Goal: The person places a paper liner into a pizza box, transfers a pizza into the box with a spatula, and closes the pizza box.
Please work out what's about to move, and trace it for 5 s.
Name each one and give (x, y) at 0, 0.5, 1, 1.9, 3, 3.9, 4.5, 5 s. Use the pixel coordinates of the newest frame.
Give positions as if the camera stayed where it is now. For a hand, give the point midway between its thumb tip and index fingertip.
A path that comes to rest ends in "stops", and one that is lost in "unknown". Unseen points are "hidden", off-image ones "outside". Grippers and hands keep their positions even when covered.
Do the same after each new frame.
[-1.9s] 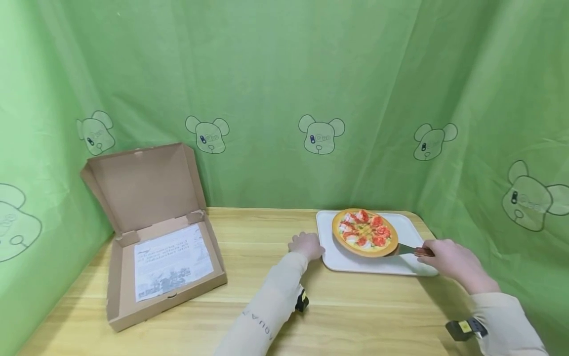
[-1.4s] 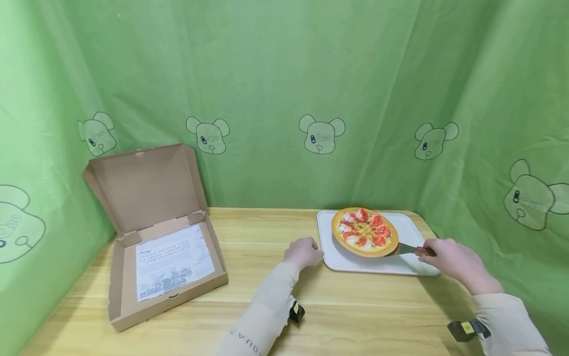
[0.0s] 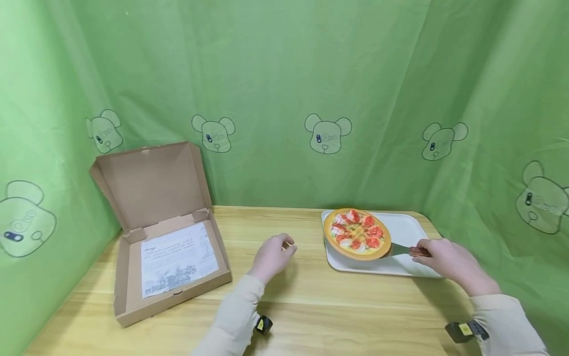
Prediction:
toy pizza: (357, 233) (350, 234) (342, 233) (325, 230) (306, 230) (284, 230) (267, 231) (253, 230)
metal spatula with wooden handle: (405, 250) (396, 249) (389, 247) (372, 240) (352, 238) (330, 237) (313, 234) (301, 232)
left hand: (309, 244) (289, 242) (262, 239) (193, 227) (134, 248) (134, 262) stops
right hand: (426, 256) (417, 255) (410, 253) (394, 245) (374, 243) (353, 240) (336, 238) (324, 236)

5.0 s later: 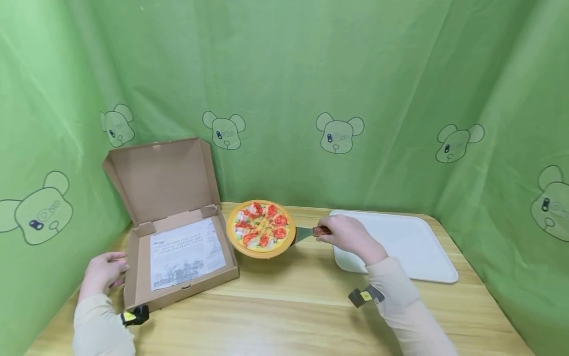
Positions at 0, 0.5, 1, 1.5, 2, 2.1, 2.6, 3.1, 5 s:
toy pizza: (260, 228) (250, 231) (238, 231) (224, 233) (210, 235) (207, 235) (196, 238) (187, 242) (182, 249)
metal spatula with wooden handle: (309, 232) (298, 230) (286, 229) (273, 228) (258, 228) (255, 228) (244, 229) (233, 230) (225, 235)
right hand: (332, 237) (321, 234) (309, 232) (295, 231) (282, 230) (279, 230) (267, 230) (257, 231) (248, 232)

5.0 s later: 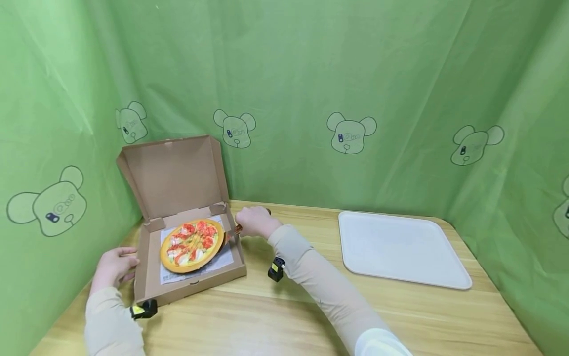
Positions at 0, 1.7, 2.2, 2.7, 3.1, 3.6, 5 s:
metal spatula with wooden handle: (234, 232) (228, 225) (232, 226) (237, 227) (240, 226) (247, 225) (261, 220)
right hand: (257, 231) (251, 219) (258, 219) (264, 220) (267, 219) (273, 217) (283, 215)

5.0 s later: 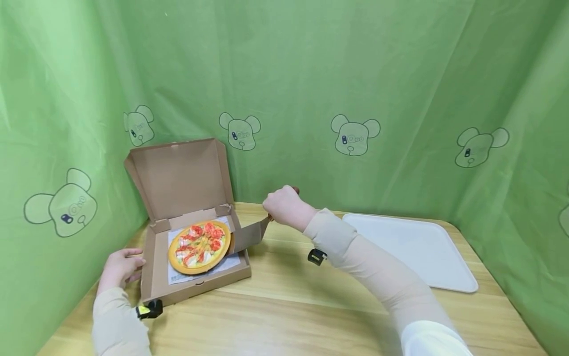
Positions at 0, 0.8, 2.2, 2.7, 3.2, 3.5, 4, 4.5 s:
metal spatula with wooden handle: (266, 222) (262, 221) (270, 221) (274, 223) (278, 227) (280, 231) (281, 237) (290, 241)
right hand: (287, 216) (284, 215) (297, 212) (300, 216) (304, 223) (306, 230) (308, 238) (315, 244)

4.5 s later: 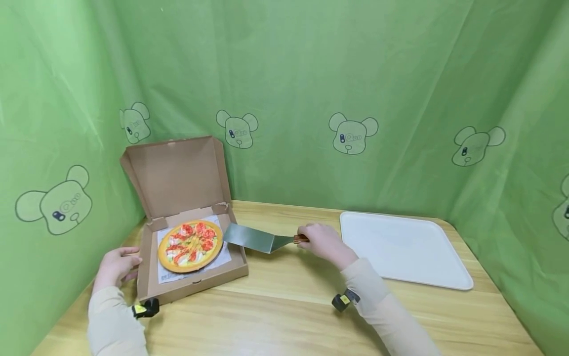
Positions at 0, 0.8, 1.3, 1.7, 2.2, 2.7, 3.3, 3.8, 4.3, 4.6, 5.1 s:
metal spatula with wooden handle: (287, 239) (320, 240) (342, 238) (356, 236) (381, 234) (400, 237) (416, 244) (420, 247) (424, 251) stops
right hand: (312, 242) (344, 246) (365, 244) (379, 242) (403, 241) (421, 246) (439, 251) (443, 254) (447, 256) stops

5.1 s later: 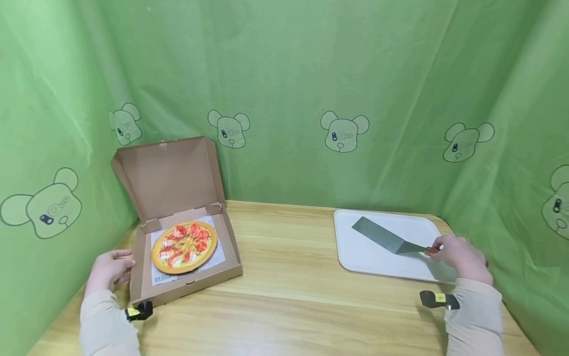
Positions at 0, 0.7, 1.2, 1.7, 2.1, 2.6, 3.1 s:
left hand: (149, 256) (149, 256) (148, 250) (145, 235) (138, 221) (137, 204) (142, 193)
right hand: (442, 254) (439, 250) (437, 241) (422, 226) (398, 213) (355, 212) (318, 219)

